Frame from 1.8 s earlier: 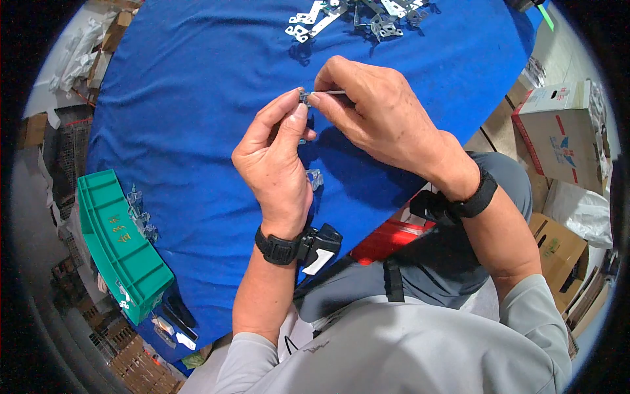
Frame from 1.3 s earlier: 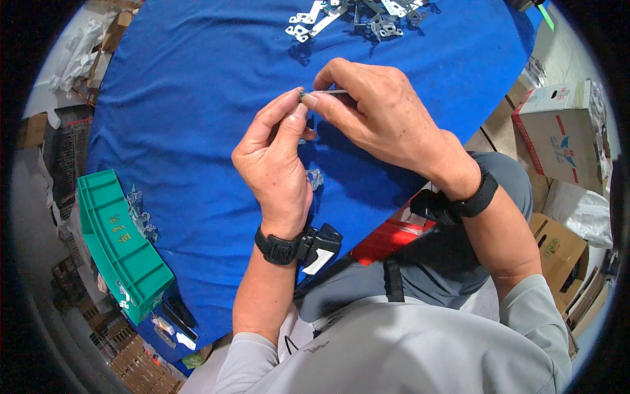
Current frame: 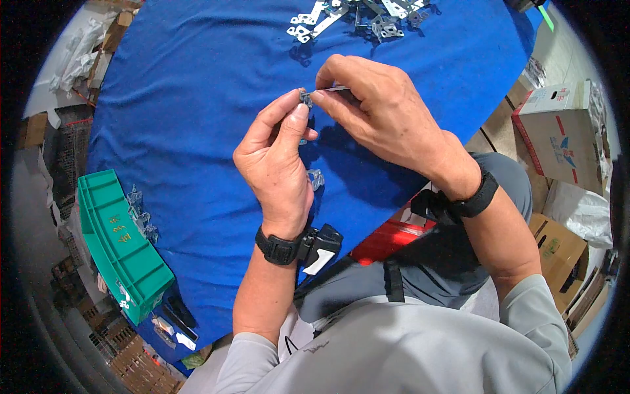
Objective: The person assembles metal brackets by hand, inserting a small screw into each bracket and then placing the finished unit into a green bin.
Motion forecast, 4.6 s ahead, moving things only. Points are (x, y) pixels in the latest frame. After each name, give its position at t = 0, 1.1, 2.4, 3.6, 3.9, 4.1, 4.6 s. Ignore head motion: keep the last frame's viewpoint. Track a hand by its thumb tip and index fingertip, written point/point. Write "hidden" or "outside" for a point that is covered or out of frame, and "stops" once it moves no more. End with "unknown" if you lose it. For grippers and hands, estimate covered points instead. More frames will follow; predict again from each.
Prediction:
silver metal bracket: (305, 140) (307, 142) (305, 144) (134, 223) (146, 215) hidden hidden
silver metal bracket: hidden hidden hidden (316, 34) (311, 38) (309, 42) (299, 73)
thin metal pick tool: (332, 89) (330, 91) outside (354, 51) (350, 56) (346, 59) (334, 84)
left hand: (301, 109)/(296, 92) (300, 111)/(296, 96) (300, 112)/(294, 98) (150, 185)/(149, 175) (138, 205)/(134, 197) (130, 189)/(128, 182) (269, 76)/(255, 58)
right hand: (317, 97)/(338, 92) (324, 98)/(338, 88) outside/(407, 3) (338, 51)/(354, 48) (338, 56)/(354, 52) (332, 59)/(346, 54) (326, 87)/(338, 76)

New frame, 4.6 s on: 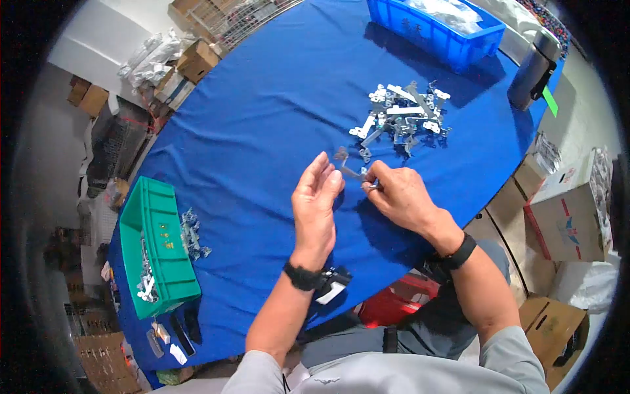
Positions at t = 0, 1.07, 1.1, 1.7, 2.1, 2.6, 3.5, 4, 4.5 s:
silver metal bracket: (351, 172) (338, 208) stops
left hand: (334, 172)/(326, 155) (335, 188)/(340, 174) (336, 189)/(341, 176) (344, 187)/(346, 177) stops

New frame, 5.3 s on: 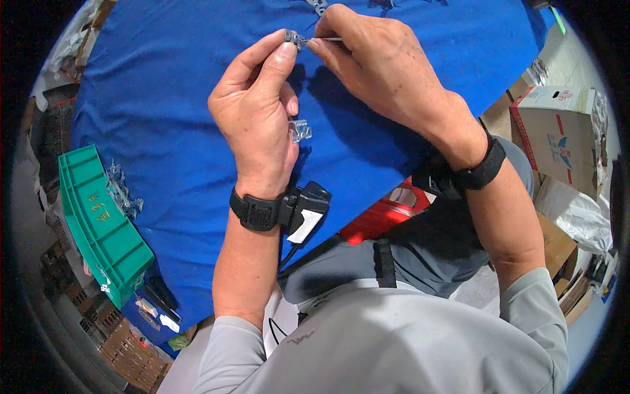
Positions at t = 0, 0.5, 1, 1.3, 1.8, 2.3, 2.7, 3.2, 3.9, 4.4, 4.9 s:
right hand: (315, 43)/(341, 38) (322, 49)/(334, 39) (325, 39)/(344, 33) (328, 43)/(333, 29) (331, 42)/(343, 36) (322, 40)/(349, 45) (322, 44)/(347, 39) (320, 43)/(341, 37) (319, 44)/(346, 39) (322, 44)/(344, 38) (317, 41)/(344, 40)

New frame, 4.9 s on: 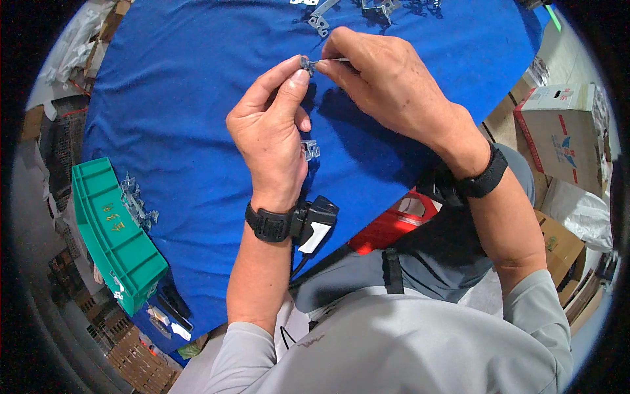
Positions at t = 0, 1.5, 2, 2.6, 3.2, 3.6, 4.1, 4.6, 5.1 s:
right hand: (320, 66)/(345, 62) (324, 67)/(350, 69) (322, 64)/(342, 61) (328, 67)/(343, 57) (321, 62)/(329, 48) (322, 61)/(336, 51) (317, 63)/(329, 51) (320, 62)/(337, 54) (321, 64)/(342, 59)

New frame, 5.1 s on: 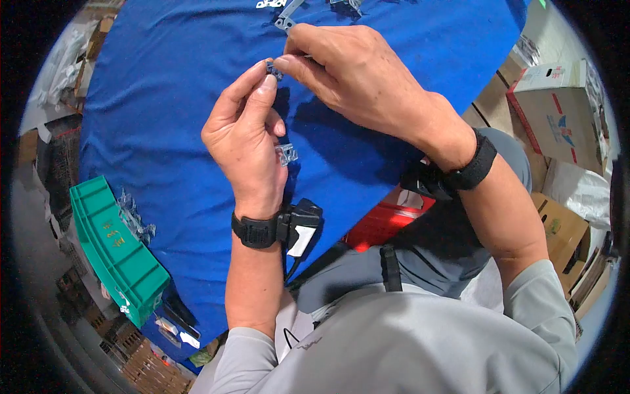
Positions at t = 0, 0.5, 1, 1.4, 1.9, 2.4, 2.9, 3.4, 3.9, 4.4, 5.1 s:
silver metal bracket: (276, 112) (277, 112) (278, 112) (277, 112) (279, 112) (278, 113) (278, 112) (277, 112) (277, 112) (276, 122) (251, 68)
thin metal pick tool: (296, 57) (297, 59) (295, 58) (299, 57) (300, 54) (297, 56) (301, 59) (302, 57) (303, 57) (284, 66) (298, 38)
right hand: (287, 67)/(309, 58) (283, 64)/(308, 59) (289, 67)/(312, 60) (292, 66)/(312, 58) (291, 64)/(311, 58) (284, 67)/(315, 63) (286, 68)/(308, 57) (288, 66)/(310, 59) (289, 67)/(310, 59) (287, 69)/(287, 53) (296, 40)/(303, 44)

